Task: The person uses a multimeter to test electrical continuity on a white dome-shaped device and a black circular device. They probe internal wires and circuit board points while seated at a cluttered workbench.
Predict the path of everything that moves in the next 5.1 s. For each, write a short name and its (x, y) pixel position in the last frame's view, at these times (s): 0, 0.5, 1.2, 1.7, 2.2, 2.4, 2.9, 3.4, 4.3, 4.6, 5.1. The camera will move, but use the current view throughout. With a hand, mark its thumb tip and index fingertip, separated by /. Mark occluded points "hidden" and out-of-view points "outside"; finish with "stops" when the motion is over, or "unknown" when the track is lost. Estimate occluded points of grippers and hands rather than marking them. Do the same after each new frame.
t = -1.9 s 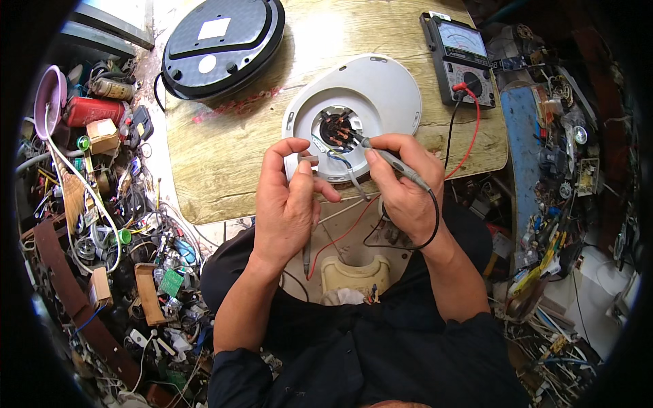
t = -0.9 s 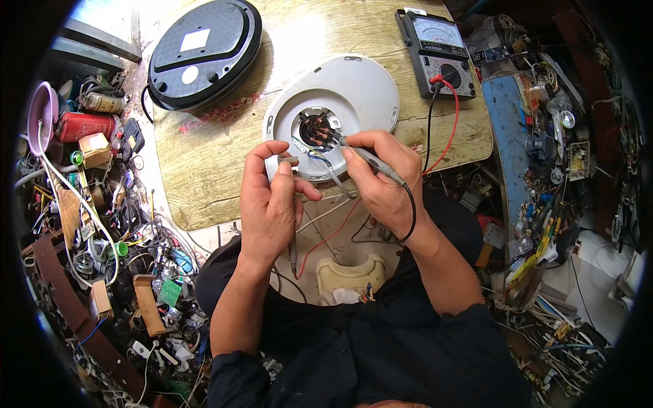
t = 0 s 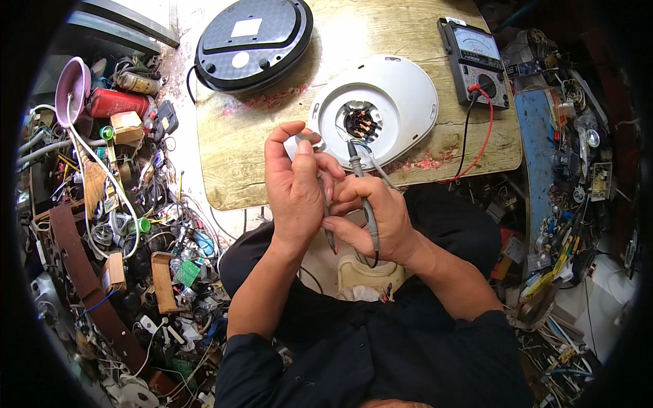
white power plug: (296, 145) (279, 145) (284, 149) (287, 151) (296, 150) stops
gray test probe with red tip and lead: (326, 209) (322, 196) (326, 192) (319, 196) (326, 202) (325, 202) (326, 203) (324, 196) stops
gray test probe with black tip and lead: (365, 199) (373, 196) (373, 192) (401, 177) (416, 165) (414, 169) (403, 171) (401, 172) (403, 175) stops
left hand: (302, 142)/(301, 123) (281, 138)/(287, 123) (286, 140)/(293, 129) (297, 140)/(299, 129) (309, 138)/(309, 130) (308, 138)/(309, 130) (310, 139)/(312, 130) (305, 139)/(309, 129) stops
right hand: (326, 222)/(345, 195) (338, 216)/(355, 202) (342, 212)/(355, 198) (378, 173)/(384, 129) (395, 156)/(394, 146) (391, 160)/(392, 152) (384, 159)/(387, 153) (384, 160)/(386, 155) (383, 163)/(385, 156) stops

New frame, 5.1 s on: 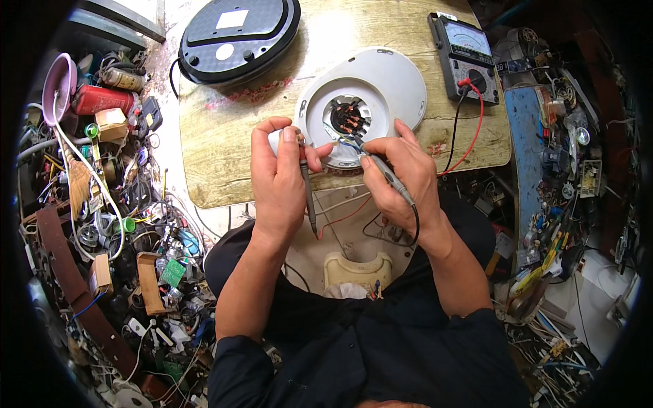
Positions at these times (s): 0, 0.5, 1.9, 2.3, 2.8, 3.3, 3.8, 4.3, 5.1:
white power plug: (278, 140) (268, 139) (267, 142) (269, 141) (270, 140) (269, 139) (269, 140) (266, 141) (263, 146)
gray test probe with black tip and lead: (387, 172) (372, 184) (341, 216) (347, 210) (346, 204) (343, 203) (343, 207) stops
left hand: (289, 129)/(294, 122) (273, 129)/(282, 122) (270, 131)/(281, 123) (275, 130)/(285, 123) (275, 130)/(287, 124) (274, 129)/(286, 123) (272, 128)/(285, 121) (269, 131)/(283, 124) (270, 135)/(278, 125)
right hand: (369, 161)/(371, 151) (352, 172)/(359, 156) (319, 219)/(308, 197) (320, 215)/(317, 191) (320, 214)/(317, 190) (318, 215)/(309, 189) (322, 209)/(310, 195) (329, 206)/(313, 190) (330, 212)/(318, 197)

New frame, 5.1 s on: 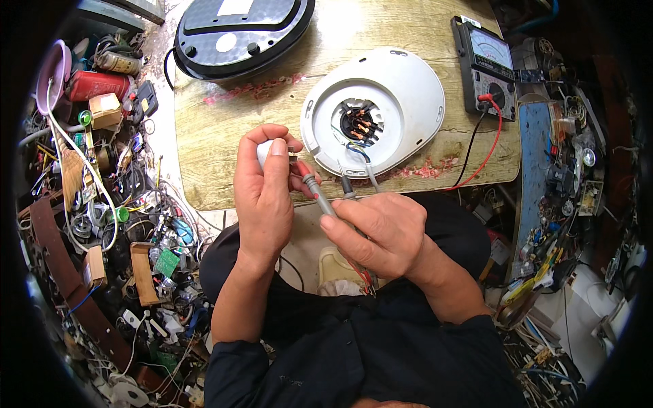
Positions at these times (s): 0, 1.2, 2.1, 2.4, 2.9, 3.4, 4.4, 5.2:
white power plug: (267, 153) (273, 154) (280, 159) (276, 157) (277, 159) (278, 159) (299, 161) (297, 163)
gray test probe with red tip and lead: (326, 208) (328, 205) (317, 217) (318, 217) (312, 223) (310, 241) (320, 241) (319, 244)
gray test probe with black tip and lead: (358, 226) (359, 226) (349, 235) (352, 236) (347, 239) (430, 160) (404, 168) (411, 178)
left hand: (276, 142)/(285, 130) (282, 144)/(289, 135) (288, 152)/(293, 138) (284, 154)/(289, 137) (285, 155)/(290, 138) (287, 155)/(292, 138) (309, 158)/(313, 142) (308, 159)/(312, 143)
right hand: (338, 230)/(329, 218) (342, 236)/(327, 217) (338, 246)/(319, 228) (338, 243)/(323, 226) (335, 249)/(316, 234) (411, 161)/(416, 127) (388, 155)/(394, 142) (395, 165)/(398, 160)

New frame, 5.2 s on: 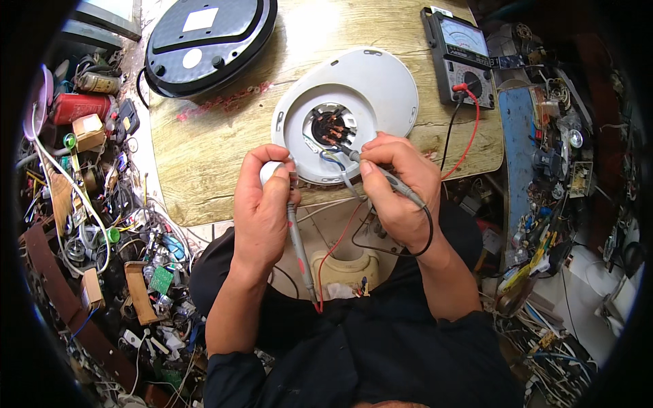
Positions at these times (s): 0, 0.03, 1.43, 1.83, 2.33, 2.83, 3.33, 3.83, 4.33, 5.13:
gray test probe with red tip and lead: (300, 252) (301, 251) (301, 251) (300, 246) (299, 239) (303, 242) (302, 241) (262, 233) (251, 238) (270, 241)
gray test probe with black tip and lead: (388, 177) (391, 177) (376, 167) (373, 169) (381, 166) (395, 159) (373, 163) (368, 163) stops
left hand: (282, 168)/(285, 151) (282, 168)/(285, 151) (283, 167)/(286, 150) (282, 165)/(285, 148) (281, 159)/(284, 144) (284, 160)/(286, 145) (283, 164)/(286, 149) (259, 158)/(269, 141) (256, 158)/(273, 143) (268, 164)/(273, 149)
right hand: (370, 166)/(373, 161) (369, 166)/(372, 161) (352, 160)/(358, 142) (349, 165)/(355, 145) (359, 156)/(366, 142) (371, 150)/(376, 132) (352, 156)/(355, 141) (348, 155)/(351, 140) stops

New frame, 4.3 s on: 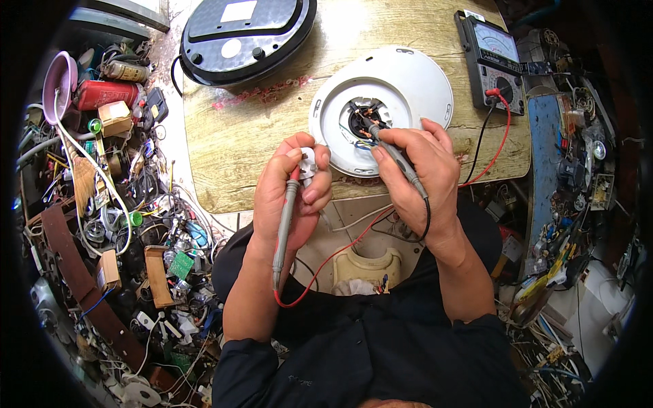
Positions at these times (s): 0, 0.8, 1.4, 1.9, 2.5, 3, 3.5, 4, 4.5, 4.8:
gray test probe with red tip and lead: (284, 227) (302, 232) (304, 235) (310, 234) stops
gray test probe with black tip and lead: (401, 162) (401, 164) (397, 166) (404, 165) (429, 167) (431, 175) (432, 172) (427, 170) (425, 177) (427, 167)
left hand: (293, 150)/(310, 136) (305, 156)/(310, 141) (310, 161)/(312, 145) (315, 158)/(317, 143) (316, 154)/(318, 142) (316, 158)/(319, 143) stops
right hand: (385, 152)/(386, 138) (382, 155)/(386, 139) (379, 156)/(384, 140) (384, 156)/(387, 140) (406, 157)/(413, 148) (406, 160)/(411, 157) (407, 155)/(413, 154) (405, 155)/(411, 153) (403, 161)/(410, 156) (407, 156)/(414, 150)

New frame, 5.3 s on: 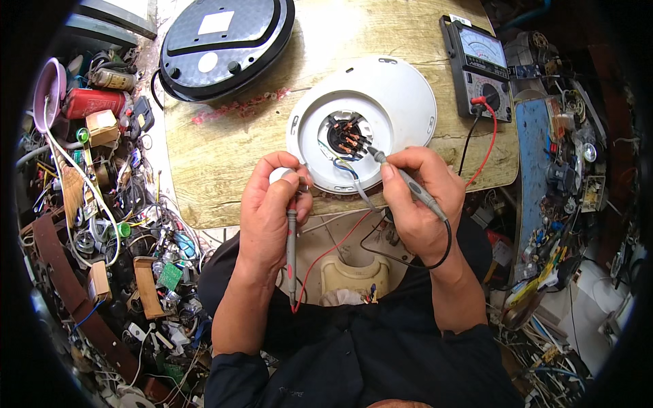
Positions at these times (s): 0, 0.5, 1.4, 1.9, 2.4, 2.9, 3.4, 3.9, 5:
white power plug: (282, 174) (281, 175) (282, 175) (282, 175) (282, 175) (283, 174) (283, 174) (284, 174) (265, 187)
gray test probe with red tip and lead: (291, 251) (291, 251) (292, 251) (292, 251) (293, 251) (294, 252) (295, 250) (296, 250) (441, 207)
gray test probe with black tip and lead: (410, 184) (407, 187) (404, 189) (403, 189) (402, 190) (399, 189) (408, 188) (400, 189) (457, 208)
left hand: (292, 176)/(295, 160) (292, 176)/(294, 160) (293, 178)/(296, 163) (293, 178)/(297, 162) (294, 177)/(298, 162) (296, 175)/(298, 161) (295, 175)/(299, 159) (296, 173)/(300, 159) (287, 162)/(292, 180)
right hand: (388, 171)/(395, 166) (384, 172)/(392, 169) (384, 174)/(392, 169) (384, 176)/(390, 171) (382, 176)/(388, 169) (381, 175)/(387, 170) (383, 176)/(391, 170) (381, 174)/(387, 169) (436, 205)/(429, 188)

